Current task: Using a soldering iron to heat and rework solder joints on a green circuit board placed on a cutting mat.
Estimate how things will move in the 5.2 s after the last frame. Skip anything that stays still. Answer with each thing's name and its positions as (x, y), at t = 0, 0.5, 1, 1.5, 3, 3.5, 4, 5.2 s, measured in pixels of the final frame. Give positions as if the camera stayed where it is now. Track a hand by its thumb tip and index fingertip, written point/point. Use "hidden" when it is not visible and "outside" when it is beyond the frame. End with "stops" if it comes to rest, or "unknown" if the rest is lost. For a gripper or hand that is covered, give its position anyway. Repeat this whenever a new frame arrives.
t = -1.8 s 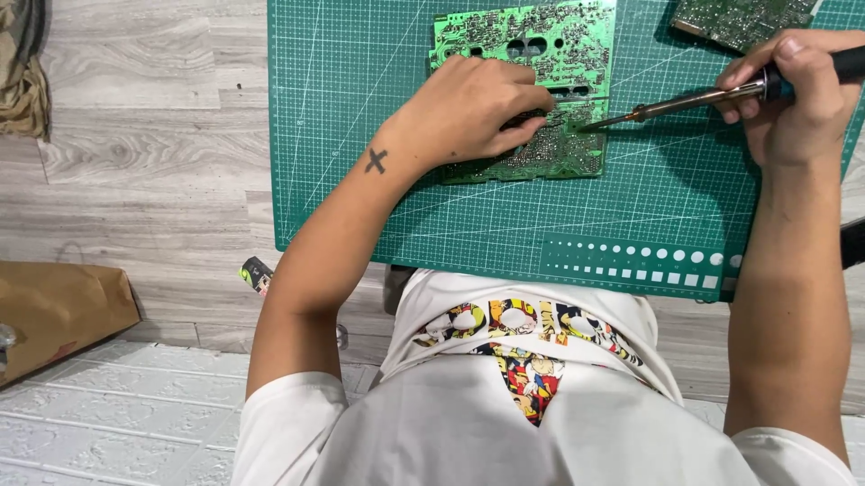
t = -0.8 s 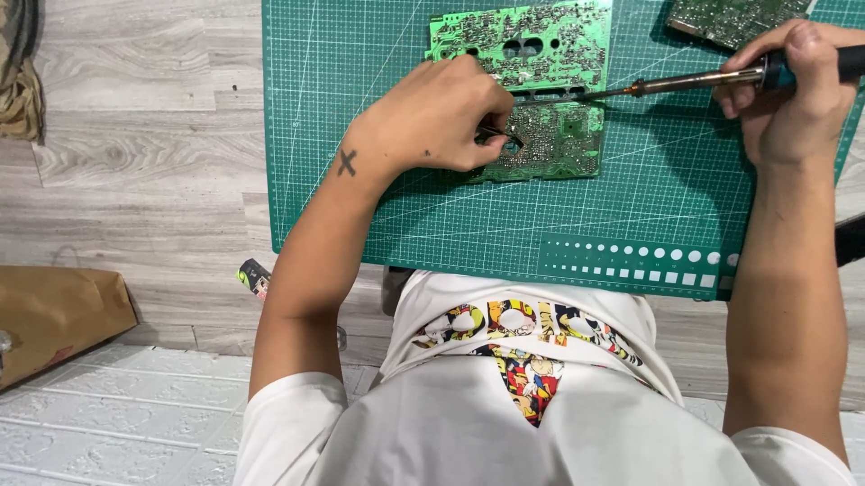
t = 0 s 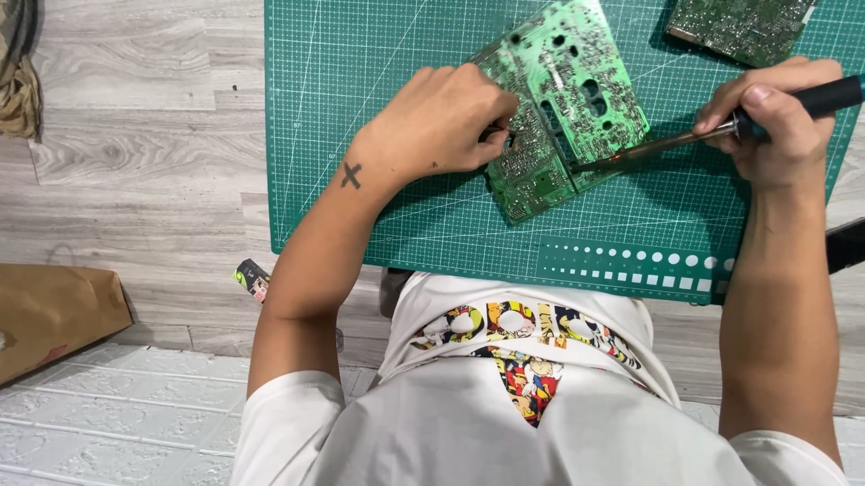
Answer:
green circuit board with cutouts: (543, 113) (562, 100) stops
teal and black soldering iron: (757, 120) (756, 120) (740, 109) (738, 107) (733, 106) (727, 113) (724, 113) (734, 107)
small metal tweezers: (497, 130) (510, 108) (504, 103) stops
left hand: (482, 117)/(469, 134) (502, 102)/(479, 108) (498, 101)/(477, 105) (498, 104)/(482, 105) (487, 104)/(491, 97) (481, 106)/(489, 95) stops
right hand: (737, 90)/(703, 117) (746, 84)/(711, 114) (729, 73)/(694, 107) (725, 72)/(688, 107) (715, 76)/(682, 105) (710, 81)/(680, 115) (705, 82)/(677, 112) (717, 72)/(684, 107)

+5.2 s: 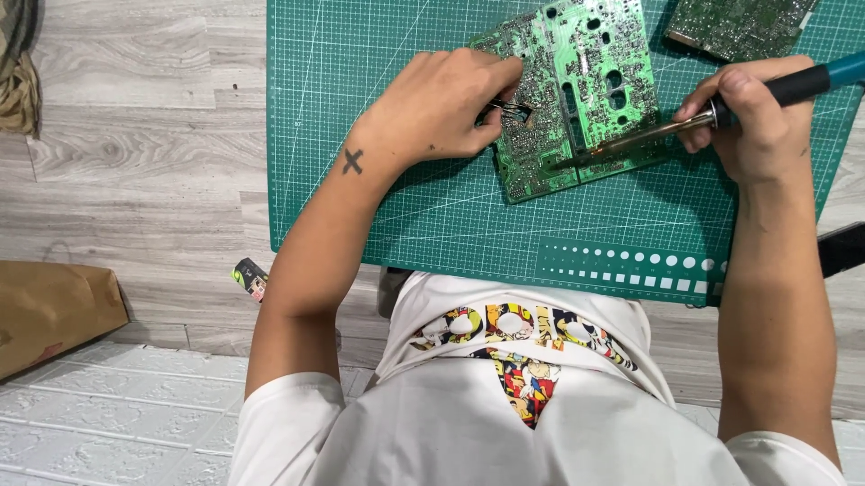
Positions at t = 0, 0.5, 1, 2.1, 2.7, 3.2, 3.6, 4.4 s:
teal and black soldering iron: (733, 109) (726, 105) (726, 105) (724, 109) (728, 114) (720, 121) (717, 120) (712, 122)
small metal tweezers: (504, 107) (504, 108) (507, 106) (504, 101) (505, 125) (507, 133) stops
left hand: (482, 108)/(490, 98) (484, 106)/(493, 96) (483, 105)/(492, 97) (512, 99)/(475, 108) (513, 131)/(495, 112) (518, 143)/(498, 122) stops
right hand: (717, 74)/(683, 110) (713, 73)/(675, 101) (715, 70)/(679, 100) (708, 75)/(674, 105) (719, 84)/(681, 110) (705, 91)/(670, 121) (700, 90)/(668, 120) (695, 92)/(666, 119)

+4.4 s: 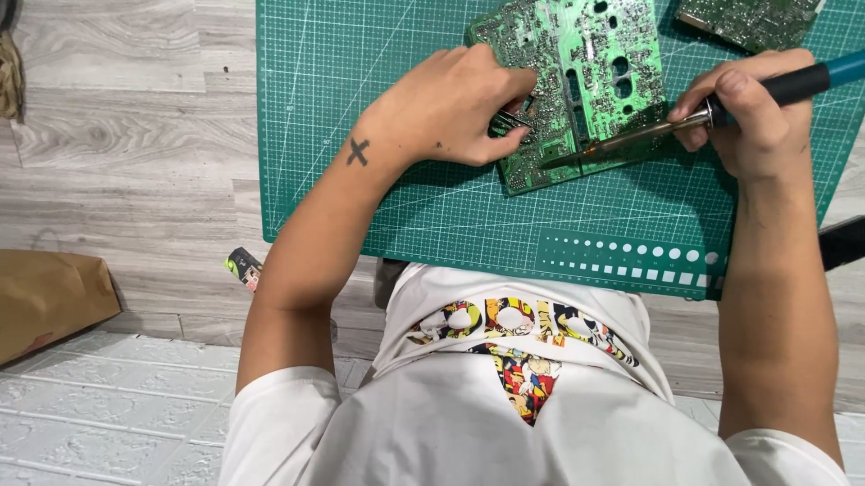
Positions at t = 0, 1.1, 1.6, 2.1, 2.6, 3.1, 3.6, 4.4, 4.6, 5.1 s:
green circuit board with cutouts: (568, 88) (573, 87) (558, 91) (554, 77) (556, 78) (553, 76) (554, 77) (552, 76) (557, 82) (569, 98)
teal and black soldering iron: (727, 108) (838, 81) (777, 82) (818, 79) (834, 78) (839, 73) (849, 72) (837, 64) (837, 68) (785, 112)
small metal tweezers: (510, 120) (501, 99) (532, 138) (521, 117) (526, 110) (539, 107) (537, 99) (541, 77) (545, 81) (553, 102)
left hand: (521, 127)/(495, 111) (500, 100)/(498, 103) (534, 138)/(523, 138) (522, 121)/(514, 118) (532, 110)/(525, 104) (552, 108)/(538, 100) (547, 104)/(541, 94) (534, 77)/(521, 71) (537, 80)/(524, 74) (552, 106)/(535, 97)
right hand: (711, 76)/(677, 105) outside/(853, 54) (765, 67)/(707, 60) (817, 31)/(756, 69) (830, 37)/(776, 71) (846, 21)/(789, 67) (850, 22)/(796, 69) (851, 16)/(782, 51) (847, 22)/(782, 61) (781, 75)/(731, 113)

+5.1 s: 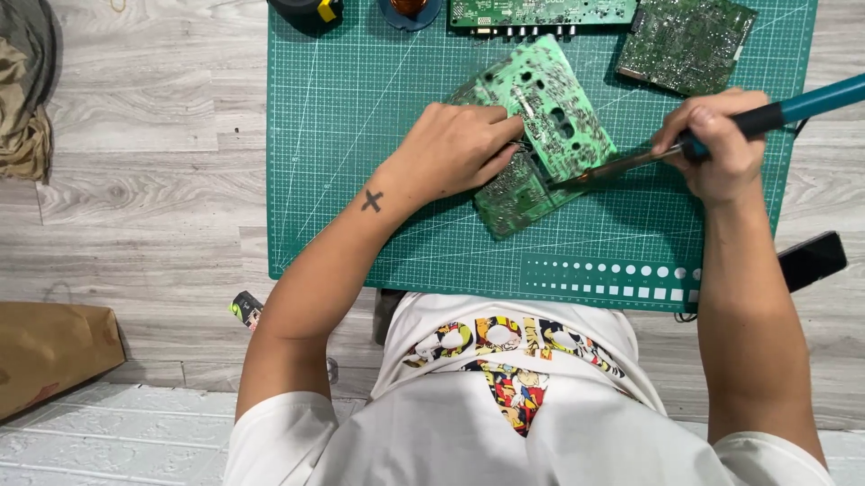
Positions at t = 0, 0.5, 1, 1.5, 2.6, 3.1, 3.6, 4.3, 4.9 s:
teal and black soldering iron: (703, 140) (737, 148) (721, 137) (706, 138) (679, 95) (665, 119) (677, 121) (708, 131) (753, 124)
small metal tweezers: (515, 142) (503, 134) (515, 150) (514, 150) (497, 105) (495, 109) (508, 107) (510, 132) (502, 128)
left hand: (514, 145)/(500, 139) (504, 136)/(491, 132) (511, 149)/(496, 145) (511, 147)/(496, 144) (510, 113)/(505, 89) (505, 112)/(500, 107) (514, 114)/(515, 105) (516, 136)/(510, 128) (510, 134)/(504, 125)
right hand: (693, 112)/(662, 143) (739, 116)/(692, 140) (719, 106)/(678, 127) (704, 102)/(665, 129) (665, 105)/(662, 94) (630, 135)/(641, 94) (655, 107)/(643, 102) (653, 120)/(665, 117) (700, 96)/(703, 113)

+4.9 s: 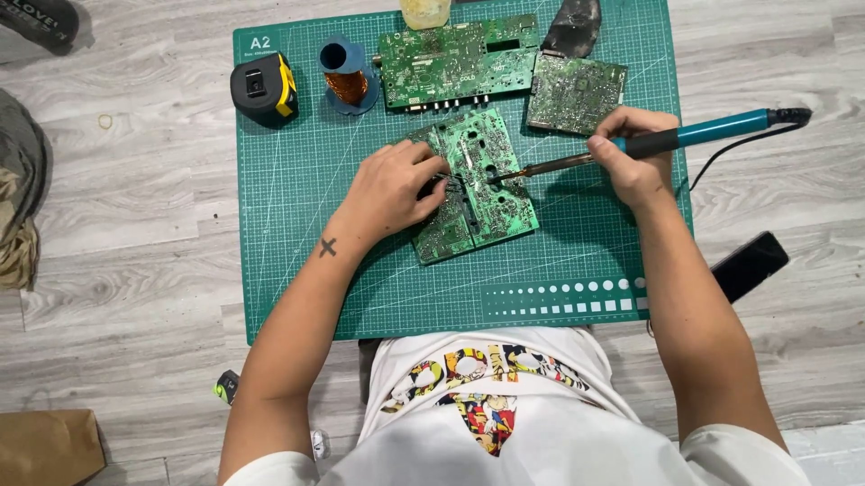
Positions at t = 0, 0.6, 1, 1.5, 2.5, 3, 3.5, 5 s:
green circuit board with cutouts: (462, 185) (463, 185) (461, 185) (466, 214) (460, 196) (459, 195) (461, 197) (471, 194)
teal and black soldering iron: (630, 149) (630, 151) (625, 151) (597, 157) (593, 160) (590, 156) (686, 123) (631, 144)
small metal tweezers: (438, 178) (439, 182) (443, 193) (457, 210) (448, 184) hidden hidden hidden
left hand: (445, 182)/(440, 176) (442, 188)/(436, 182) (442, 198)/(437, 195) (458, 218)/(448, 212) (453, 186)/(452, 182) (454, 189)/(458, 186) (447, 187)/(457, 180) (439, 186)/(439, 184)
right hand: (584, 133)/(593, 146) (584, 132)/(597, 149) (581, 134)/(593, 149) (550, 154)/(555, 161) (551, 147)/(558, 153) (547, 145)/(549, 151) (747, 130)/(670, 135) (622, 124)/(589, 157)

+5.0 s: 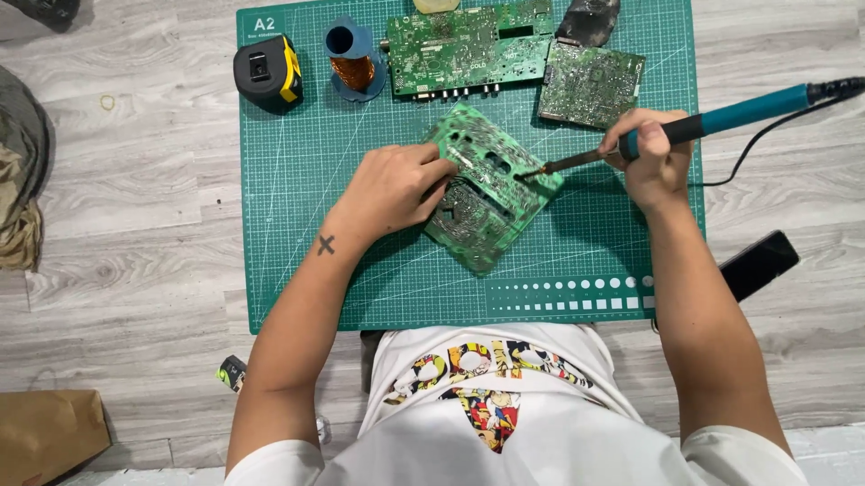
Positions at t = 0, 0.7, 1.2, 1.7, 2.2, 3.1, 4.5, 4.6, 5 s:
teal and black soldering iron: (646, 140) (645, 140) (623, 149) (616, 152) (613, 145) (614, 139) (614, 146) stops
small metal tweezers: hidden (442, 189) (449, 197) (450, 198) (453, 196) (426, 145) (429, 165) (428, 164) (419, 156)
left hand: (445, 179)/(445, 177) (450, 188)/(454, 183) (449, 200)/(456, 191) (455, 198)/(454, 191) (456, 199)/(452, 190) (429, 146)/(422, 142) (426, 163)/(416, 166) (425, 163)/(417, 164) (426, 157)/(418, 154)
right hand: (637, 119)/(601, 152) (643, 115)/(612, 142) (584, 133)/(575, 148) (576, 140)/(570, 156) (574, 130)/(564, 137) (588, 116)/(572, 127) (584, 127)/(572, 146) stops

